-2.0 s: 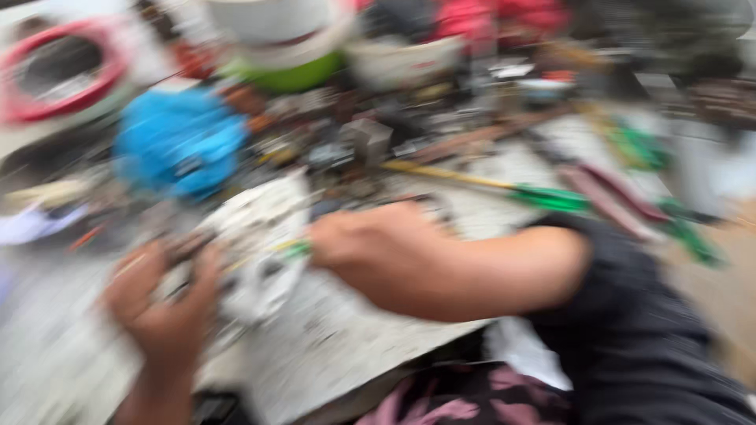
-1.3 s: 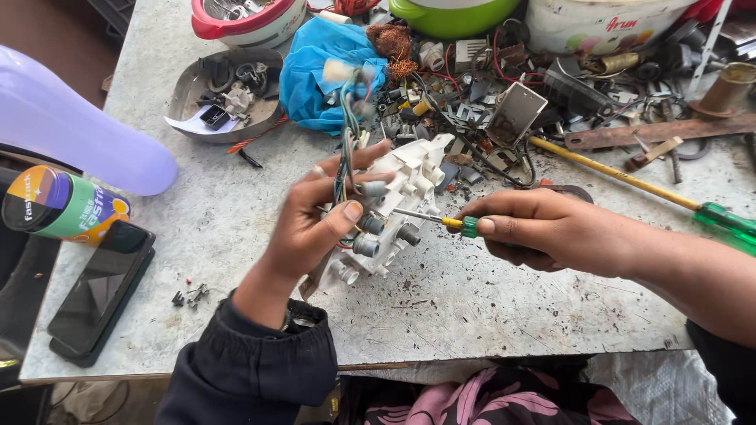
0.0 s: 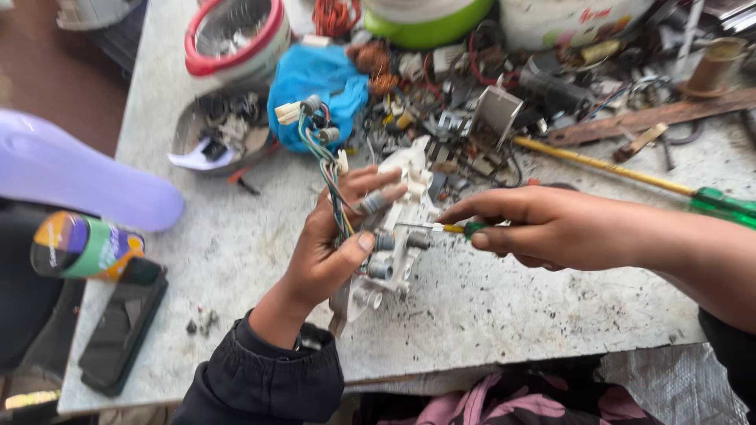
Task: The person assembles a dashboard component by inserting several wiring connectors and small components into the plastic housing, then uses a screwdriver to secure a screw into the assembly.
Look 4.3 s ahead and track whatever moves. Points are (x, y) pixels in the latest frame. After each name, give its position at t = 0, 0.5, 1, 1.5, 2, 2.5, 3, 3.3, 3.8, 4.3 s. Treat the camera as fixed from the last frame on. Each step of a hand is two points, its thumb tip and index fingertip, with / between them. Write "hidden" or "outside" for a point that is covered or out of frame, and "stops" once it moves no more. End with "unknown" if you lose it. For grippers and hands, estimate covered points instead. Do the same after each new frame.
white plastic dashboard housing with wiring: (380, 234) (395, 220) (388, 221) (389, 222) (386, 223) (388, 219) (390, 230) (388, 234) (391, 195) (386, 202)
small green screwdriver with yellow collar: (468, 229) (466, 223) (467, 224) (455, 226) (465, 215) (462, 217) (474, 215) (482, 198) (471, 204) (500, 178)
left hand: (366, 243)/(400, 190) (376, 235)/(415, 180) (374, 234)/(408, 172) (370, 233)/(405, 174) (370, 238)/(405, 178) (372, 233)/(405, 174) (360, 227)/(394, 173) (344, 213)/(385, 149) (347, 183)/(368, 166) (347, 186)/(364, 182)
right hand: (476, 246)/(445, 221) (472, 251)/(426, 217) (494, 257)/(434, 213) (455, 245)/(430, 224) (482, 242)/(420, 210) (449, 241)/(415, 210) (475, 243)/(448, 200) (479, 223)/(490, 202) (482, 232)/(473, 204) (502, 207)/(477, 173)

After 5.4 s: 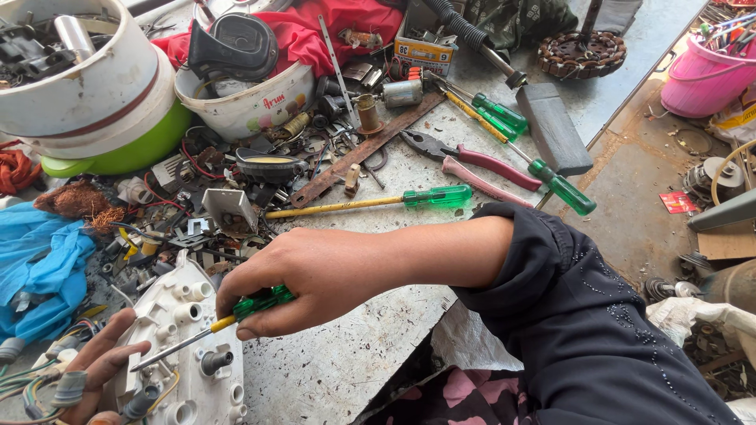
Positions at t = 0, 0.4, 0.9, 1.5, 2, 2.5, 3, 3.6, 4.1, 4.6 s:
white plastic dashboard housing with wiring: (183, 352) (191, 342) (185, 376) (149, 419) (149, 422) (151, 421) (158, 412) (165, 409) (169, 409) (166, 418)
small green screwdriver with yellow collar: (236, 315) (245, 328) (260, 345) (253, 321) (253, 330) (257, 332) (259, 338) (263, 333) (261, 339) (269, 334)
left hand: (109, 397)/(144, 350) (122, 388)/(154, 343) (115, 417)/(118, 342) outside/(113, 346) outside/(131, 367) outside/(154, 371) outside/(158, 368) outside/(171, 364) outside/(165, 372) outside/(173, 377)
right hand: (248, 340)/(226, 320) (263, 353)/(240, 338) (279, 364)/(248, 356) (251, 347)/(240, 326) (251, 346)/(243, 336) (250, 358)/(236, 340) (295, 342)/(219, 338) (258, 361)/(215, 354) (271, 366)/(215, 358) (299, 335)/(226, 339)

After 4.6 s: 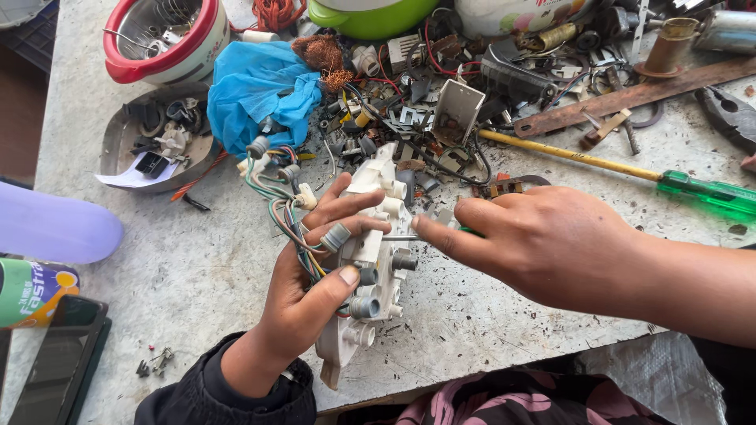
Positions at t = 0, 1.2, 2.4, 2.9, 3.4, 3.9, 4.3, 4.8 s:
white plastic dashboard housing with wiring: (364, 260) (369, 253) (368, 222) (367, 203) (371, 199) (366, 207) stops
small green screwdriver with yellow collar: (461, 235) (457, 235) (447, 273) (434, 279) (444, 246) (441, 237) (434, 258) (447, 219)
left hand: (345, 276)/(379, 229) (350, 273)/(383, 227) (322, 226)/(346, 174) (338, 204)/(361, 158) (339, 201)/(362, 157) (333, 202)/(356, 159) (325, 203)/(349, 162) (324, 203)/(347, 162)
right hand: (487, 252)/(422, 218) (488, 257)/(433, 222) (471, 294)/(463, 277) (457, 303)/(457, 284) (446, 280)/(472, 250) (455, 266)/(455, 237) (458, 285)/(453, 259) (461, 250)/(448, 209)

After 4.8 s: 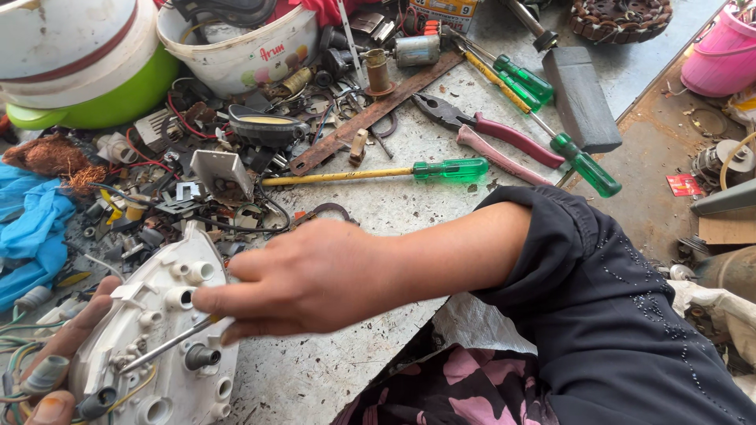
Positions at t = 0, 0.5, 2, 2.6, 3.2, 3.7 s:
white plastic dashboard housing with wiring: (159, 336) (161, 339) (132, 401) outside (125, 424) (159, 419)
small green screwdriver with yellow collar: (222, 313) (371, 192) (328, 265) stops
green screwdriver with bare steel shaft: (502, 64) (502, 64) (400, 231) (254, 381) (266, 369) (268, 385)
left hand: (88, 357)/(117, 290) (80, 366)/(109, 297) (47, 420)/(81, 322) outside/(95, 343) outside/(106, 344) outside/(159, 360)
right hand: (242, 338)/(211, 307) (356, 199)/(358, 187) (431, 231)/(404, 205) (310, 374)/(265, 343) (314, 364)/(269, 331) (302, 390)/(256, 349)

